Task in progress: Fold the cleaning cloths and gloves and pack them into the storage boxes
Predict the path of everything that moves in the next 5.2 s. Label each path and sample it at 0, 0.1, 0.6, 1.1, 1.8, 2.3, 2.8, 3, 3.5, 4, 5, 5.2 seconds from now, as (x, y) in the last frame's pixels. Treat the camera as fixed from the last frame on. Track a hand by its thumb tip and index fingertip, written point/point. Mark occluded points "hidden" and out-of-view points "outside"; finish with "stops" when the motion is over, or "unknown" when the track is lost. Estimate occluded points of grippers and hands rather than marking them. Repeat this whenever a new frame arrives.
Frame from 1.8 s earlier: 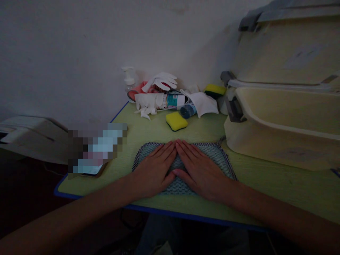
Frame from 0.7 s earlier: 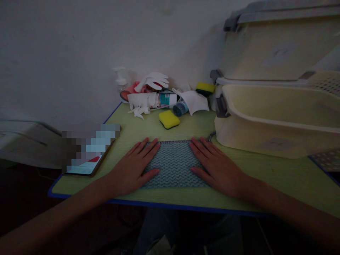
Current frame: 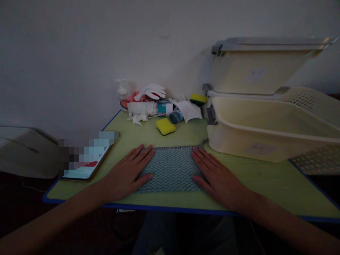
blue-green cleaning cloth with checkered trim: (171, 169) (171, 169) (171, 169) (164, 173) (166, 170) (166, 170) (165, 167) (165, 167) (165, 166) (163, 165) (161, 170) (161, 170)
left hand: (150, 175)/(155, 151) (146, 176)/(152, 152) (177, 158)/(180, 148) (189, 155)/(192, 151) (185, 155)/(191, 153) (180, 157)/(188, 159) (180, 156)/(184, 158) (181, 155)/(186, 156) (186, 155)/(192, 155) (188, 166)/(197, 151) (185, 172)/(189, 145) (154, 171)/(160, 143)
right hand: (192, 176)/(190, 154) (194, 180)/(190, 157) (202, 150)/(190, 140) (197, 147)/(189, 145) (202, 148)/(197, 145) (195, 151)/(191, 156) (199, 156)/(190, 159) (195, 157)/(190, 159) (200, 150)/(195, 152) (197, 156)/(193, 159) (200, 153)/(192, 153) (196, 158)/(187, 148)

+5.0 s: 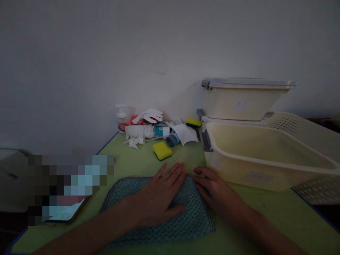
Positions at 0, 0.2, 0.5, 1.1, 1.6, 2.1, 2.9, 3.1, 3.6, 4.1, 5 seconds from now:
blue-green cleaning cloth with checkered trim: (155, 209) (155, 209) (155, 209) (151, 209) (159, 188) (159, 187) (159, 187) (161, 187) (177, 191) (167, 198) (164, 195)
left hand: (182, 207)/(186, 173) (148, 208)/(155, 172) (130, 217)/(135, 181) (132, 217)/(136, 182) (151, 197)/(136, 176) (152, 198)/(138, 178) (152, 199)/(138, 179) (152, 200)/(138, 180) (176, 199)/(164, 175) (155, 214)/(152, 185) (154, 216)/(155, 187)
right hand: (198, 182)/(189, 181) (194, 190)/(183, 177) (175, 214)/(175, 177) (176, 212)/(175, 179) (202, 202)/(198, 183) (195, 197)/(193, 175) (192, 194)/(192, 171) (192, 191)/(192, 169) (196, 189)/(194, 166) (195, 191)/(193, 167) (168, 244)/(153, 220)

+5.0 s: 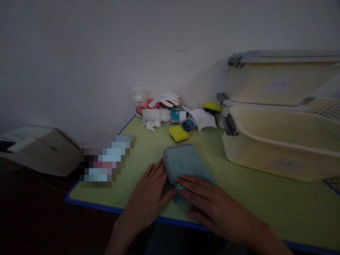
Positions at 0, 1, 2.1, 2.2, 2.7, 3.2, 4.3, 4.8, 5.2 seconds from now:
blue-green cleaning cloth with checkered trim: (189, 170) (187, 172) (184, 173) (182, 173) (182, 175) (183, 175) (186, 177) stops
left hand: (176, 188)/(174, 166) (175, 203)/(156, 150) (177, 191)/(171, 163) (177, 191)/(171, 164) (178, 192)/(171, 164) (176, 192)/(171, 161) (175, 193)/(178, 168) (174, 166)/(172, 151) (171, 157)/(171, 143)
right hand: (189, 211)/(176, 191) (187, 219)/(176, 200) (195, 187)/(183, 177) (187, 177)/(177, 164) (174, 170)/(178, 150) (179, 167)/(174, 151) (179, 160)/(176, 163) (180, 158)/(179, 158) (185, 154)/(183, 150)

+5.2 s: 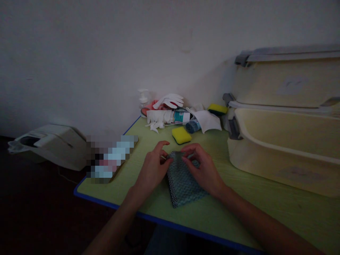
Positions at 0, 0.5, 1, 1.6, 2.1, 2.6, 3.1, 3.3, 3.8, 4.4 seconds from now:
left hand: (171, 159)/(172, 145) (166, 157)/(170, 157) (166, 157)/(171, 157) (164, 187)/(168, 190) (169, 200)/(178, 200) (170, 156)/(168, 159) (174, 156)/(175, 155) (172, 159)/(172, 156) (171, 160)/(168, 162) (175, 174)/(178, 171)
right hand: (185, 157)/(183, 153) (187, 157)/(183, 153) (186, 164)/(176, 163) (183, 211)/(180, 206) (186, 206)/(183, 206) (185, 208)/(185, 207) (184, 210)/(184, 207) (185, 210)/(184, 207) (185, 214)/(185, 210) (184, 177)/(178, 180)

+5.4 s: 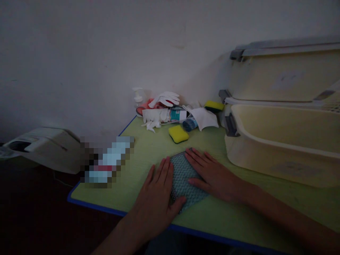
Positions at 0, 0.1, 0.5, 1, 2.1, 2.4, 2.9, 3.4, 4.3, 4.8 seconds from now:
blue-green cleaning cloth with checkered trim: (184, 180) (183, 180) (190, 166) (191, 167) (190, 165) (192, 166) (191, 168) (190, 169) (191, 169) (193, 168)
left hand: (183, 196)/(175, 165) (183, 196)/(175, 164) (178, 178)/(181, 153) (178, 187)/(190, 164) (172, 171)/(184, 170) (179, 164)/(174, 170) (178, 157)/(176, 153) (176, 156)/(174, 149) (181, 165)/(191, 166) (186, 175)/(194, 164)
right hand: (186, 181)/(184, 155) (190, 181)/(187, 155) (200, 174)/(197, 152) (205, 186)/(194, 166) (217, 171)/(203, 171) (206, 165)/(204, 166) (204, 159)/(203, 156) (203, 160)/(201, 159) (202, 158)/(202, 163) (204, 157)/(201, 161)

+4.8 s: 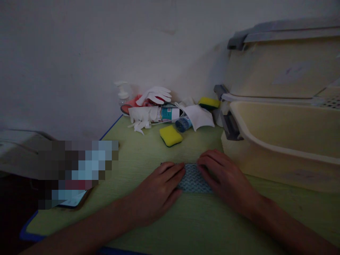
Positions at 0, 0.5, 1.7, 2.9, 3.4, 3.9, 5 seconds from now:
blue-green cleaning cloth with checkered trim: (188, 178) (185, 177) (185, 177) (185, 170) (182, 167) (182, 167) (184, 173)
left hand: (180, 187)/(189, 171) (180, 188)/(187, 166) (178, 187)/(186, 165) (172, 176)/(178, 166) (167, 156)/(160, 165) (167, 154)/(157, 162) (168, 154)/(159, 165)
right hand: (200, 164)/(197, 168) (189, 186)/(184, 164) (190, 188)/(184, 162) (204, 169)/(196, 165) (198, 161)/(203, 167) (197, 166)/(196, 163) (201, 157)/(199, 177)

